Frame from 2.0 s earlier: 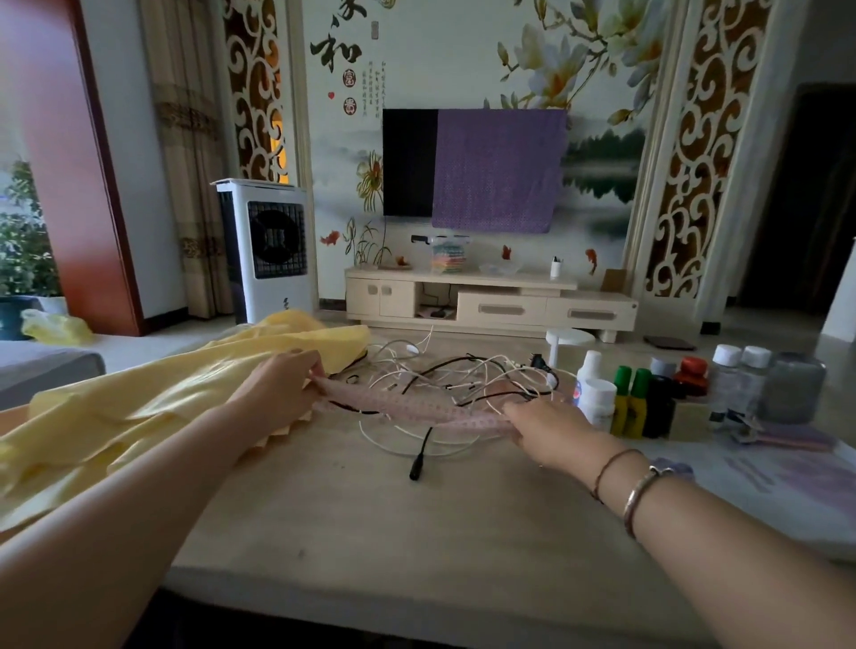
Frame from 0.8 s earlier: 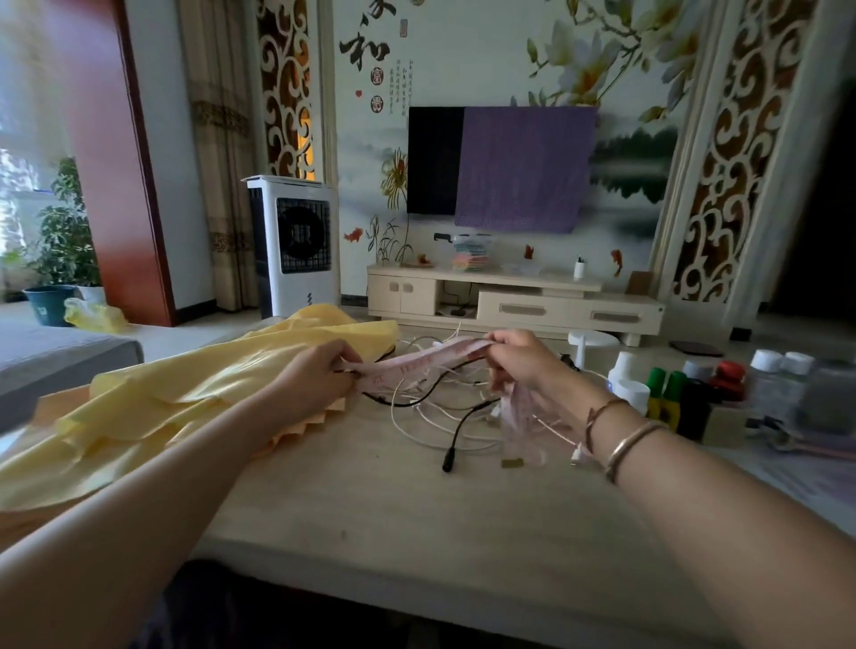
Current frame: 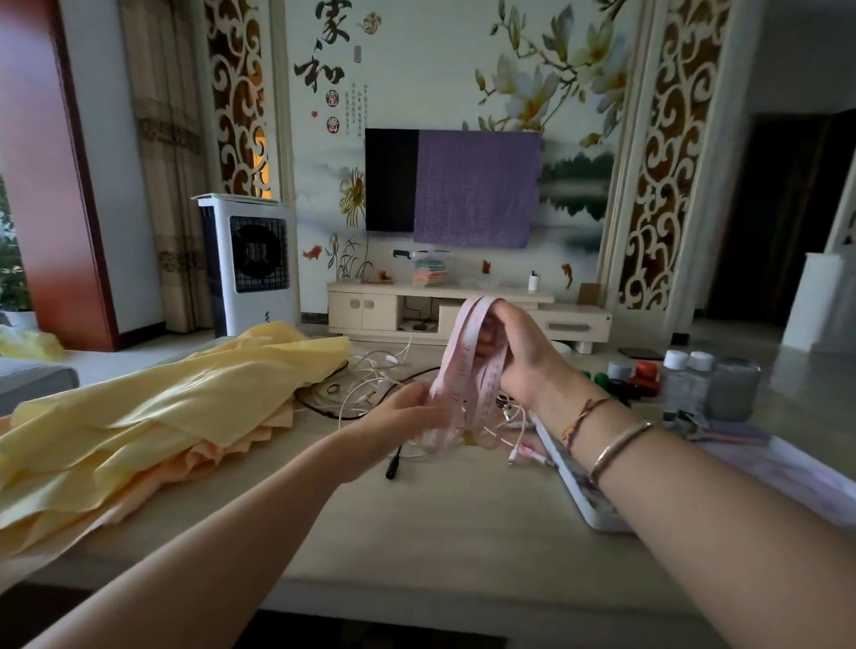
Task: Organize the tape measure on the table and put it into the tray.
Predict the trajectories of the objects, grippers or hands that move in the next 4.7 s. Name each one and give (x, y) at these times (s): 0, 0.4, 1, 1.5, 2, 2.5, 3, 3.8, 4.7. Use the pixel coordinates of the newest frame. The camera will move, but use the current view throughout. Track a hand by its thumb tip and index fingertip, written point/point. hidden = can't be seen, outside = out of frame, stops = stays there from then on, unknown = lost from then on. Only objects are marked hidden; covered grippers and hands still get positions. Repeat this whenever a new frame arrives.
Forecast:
pink tape measure: (467, 361) (438, 383) (443, 383) (436, 383) (502, 407) (437, 472) (417, 479) (504, 440) (738, 406)
left hand: (445, 421)/(452, 409) (453, 381)/(458, 370) (481, 437)/(481, 394) (446, 398)/(455, 406) (485, 379)/(497, 378) (396, 452)/(406, 449) (389, 471)/(409, 450) (477, 431)/(488, 429) (738, 415)/(725, 405)
right hand: (474, 310)/(483, 324) (445, 336)/(445, 340) (453, 327)/(459, 324) (470, 342)/(471, 338) (521, 394)/(537, 392) (462, 478)/(470, 469) (404, 503)/(417, 436) (512, 456)/(515, 456) (764, 413)/(747, 401)

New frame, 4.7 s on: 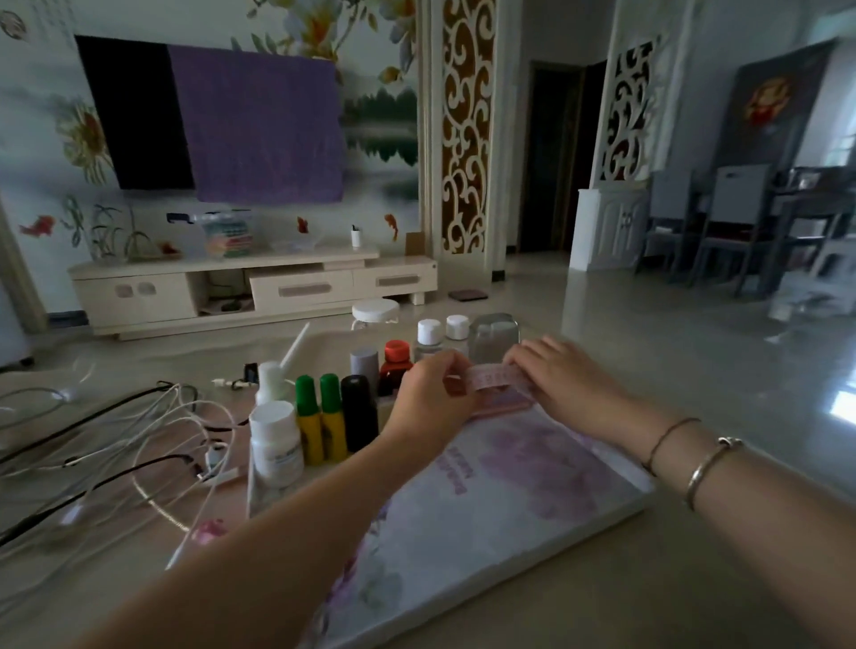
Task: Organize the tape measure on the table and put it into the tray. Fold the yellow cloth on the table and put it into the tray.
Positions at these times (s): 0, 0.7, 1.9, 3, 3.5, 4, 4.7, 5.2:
pink tape measure: (492, 379) (500, 375) (507, 397) hidden hidden hidden hidden (457, 429)
small white-capped bottle: hidden hidden hidden hidden hidden hidden outside (181, 459)
left hand: (488, 396)/(475, 386) (474, 399)/(489, 366) (476, 421)/(480, 408) (343, 417)/(354, 407) outside outside outside (81, 533)/(101, 521)
right hand: (520, 379)/(504, 368) (527, 370)/(518, 332) (518, 415)/(529, 386) (406, 423)/(402, 423) outside outside outside (174, 429)/(196, 442)

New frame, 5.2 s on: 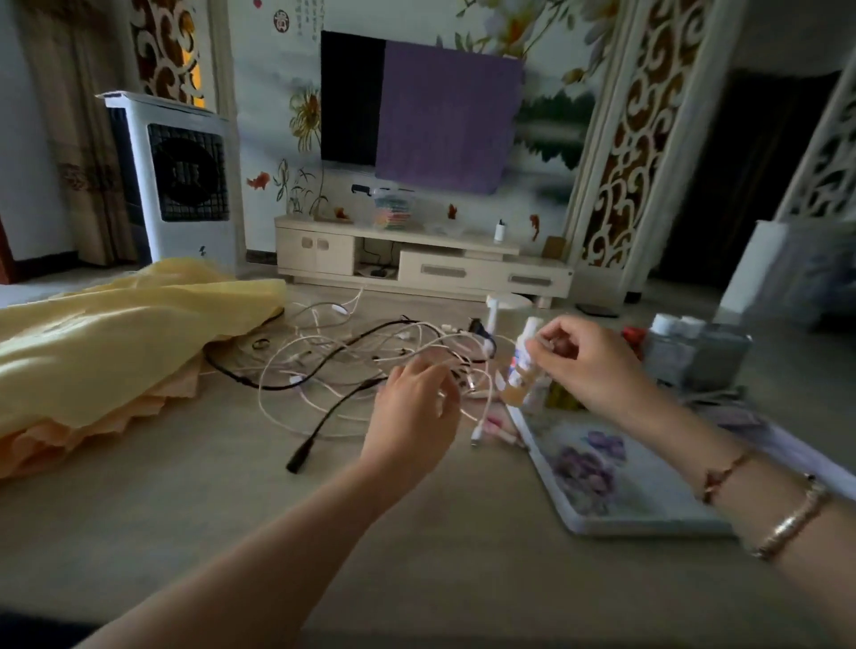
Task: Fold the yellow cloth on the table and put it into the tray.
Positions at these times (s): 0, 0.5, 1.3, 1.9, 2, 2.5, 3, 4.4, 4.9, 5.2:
small white-capped bottle: (522, 364) (692, 402) hidden hidden hidden hidden hidden hidden hidden hidden
yellow satin cloth: (100, 341) (100, 341) (100, 341) (100, 341) (100, 341) outside (224, 393) (250, 533) (213, 463) (206, 460)
left hand: (447, 394)/(454, 391) (503, 399)/(505, 394) (478, 394)/(492, 393) (122, 363)/(104, 316) (95, 374)/(92, 348) (236, 372)/(206, 327) (275, 328)/(294, 327) (87, 541)/(77, 540) (78, 384)/(76, 389) (57, 365)/(74, 372)
right hand: (523, 342)/(532, 356) (671, 380)/(682, 388) (623, 372)/(623, 360) (218, 356)/(212, 344) (167, 363)/(160, 350) (267, 308)/(254, 315) (387, 354)/(421, 307) (450, 458)/(458, 473) (368, 334)/(370, 341) (358, 325)/(358, 331)

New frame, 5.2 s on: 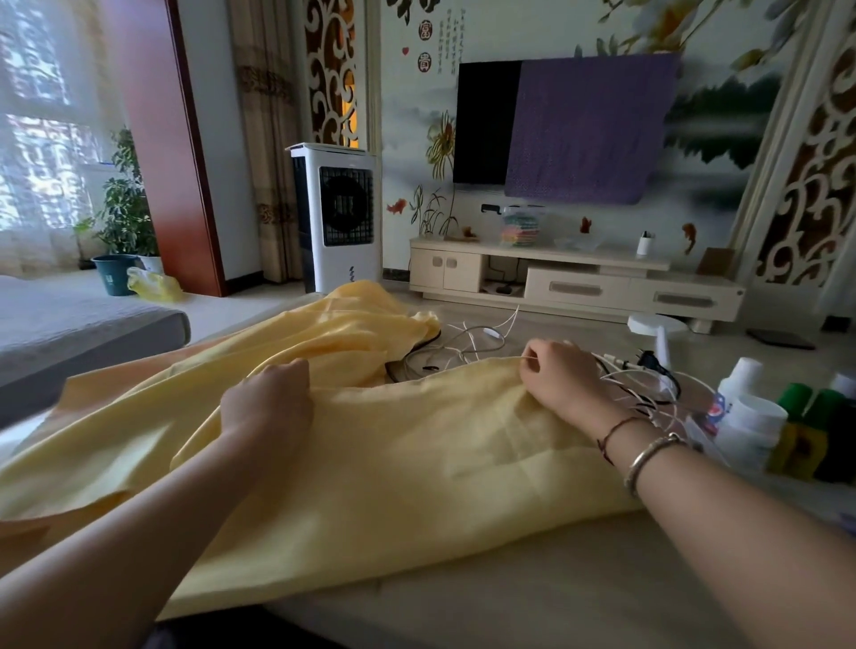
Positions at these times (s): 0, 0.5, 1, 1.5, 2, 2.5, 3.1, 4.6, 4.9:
yellow satin cloth: (401, 475) (415, 475) (401, 461) (472, 556) (471, 525) (470, 530) (533, 552) (482, 551) (484, 551)
left hand: (295, 377)/(304, 383) (391, 429)/(396, 423) (466, 560)/(448, 493) (368, 513)/(370, 505) (360, 454)/(360, 469) (479, 503)/(493, 486) (666, 609)/(620, 521) (423, 504)/(404, 479) (436, 470)/(422, 468)
right hand: (528, 354)/(526, 360) (507, 498)/(501, 453) (595, 466)/(548, 455) (651, 519)/(652, 544) (613, 482)/(629, 492) (592, 496)/(598, 474) (672, 452)/(648, 457) (510, 559)/(508, 480) (506, 577)/(504, 483)

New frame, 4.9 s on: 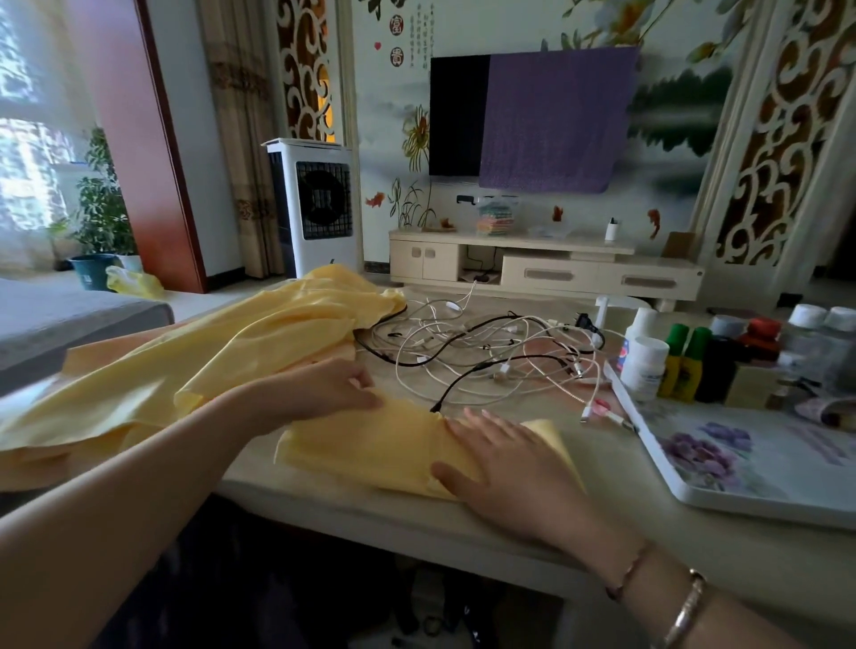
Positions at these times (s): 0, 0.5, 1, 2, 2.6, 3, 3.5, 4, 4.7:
yellow satin cloth: (417, 448) (501, 455) (536, 462) outside outside outside outside hidden hidden
yellow satin cloth: (221, 357) (221, 357) (221, 357) (221, 357) hidden hidden hidden hidden (187, 345)
left hand: (386, 398)/(374, 398) (485, 396)/(482, 395) (511, 433)/(512, 404) (744, 347)/(763, 354) outside outside outside (810, 405)/(814, 407) (278, 365)/(268, 334)
right hand: (434, 466)/(442, 409) (523, 396)/(512, 389) (546, 443)/(556, 406) (785, 339)/(786, 342) outside outside outside outside/(840, 392) (348, 373)/(343, 362)

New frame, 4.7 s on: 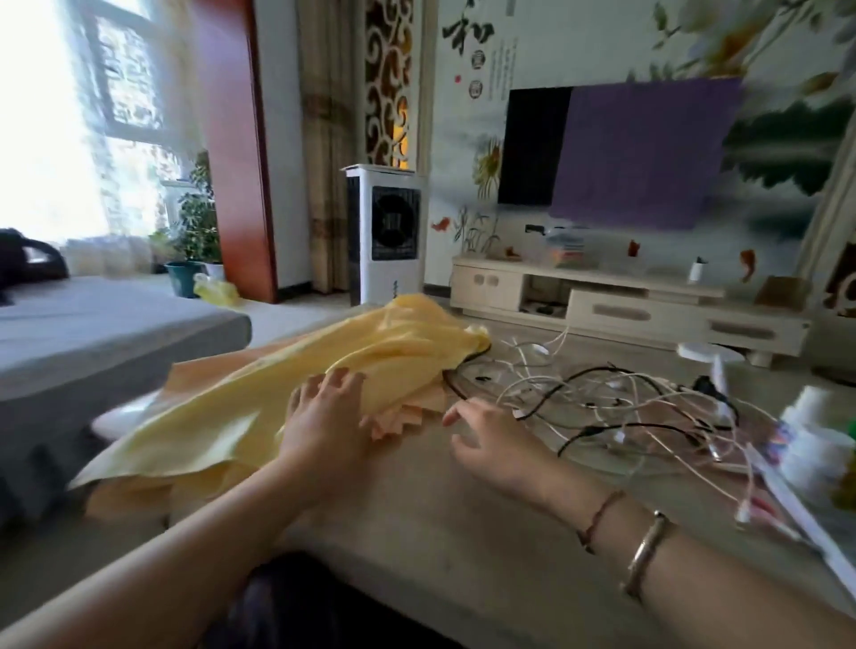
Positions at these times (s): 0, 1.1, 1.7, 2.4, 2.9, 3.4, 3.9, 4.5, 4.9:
yellow satin cloth: (294, 385) (631, 461) (690, 540) (811, 558) (707, 511) (669, 448) (603, 465) (623, 364) (634, 512)
left hand: (373, 410)/(364, 373) (555, 480)/(544, 442) (574, 420)/(574, 414) (644, 356)/(644, 356) (580, 359)/(571, 344) (487, 327)/(489, 343) (472, 397)/(457, 401) (442, 317)/(486, 308) (448, 435)/(456, 423)
right hand: (449, 429)/(442, 414) (655, 372)/(647, 350) (599, 425)/(597, 394) (664, 334)/(666, 370) (691, 442)/(702, 440) (756, 375)/(750, 418) (727, 458)/(710, 471) (764, 328)/(733, 315) (745, 455)/(770, 511)

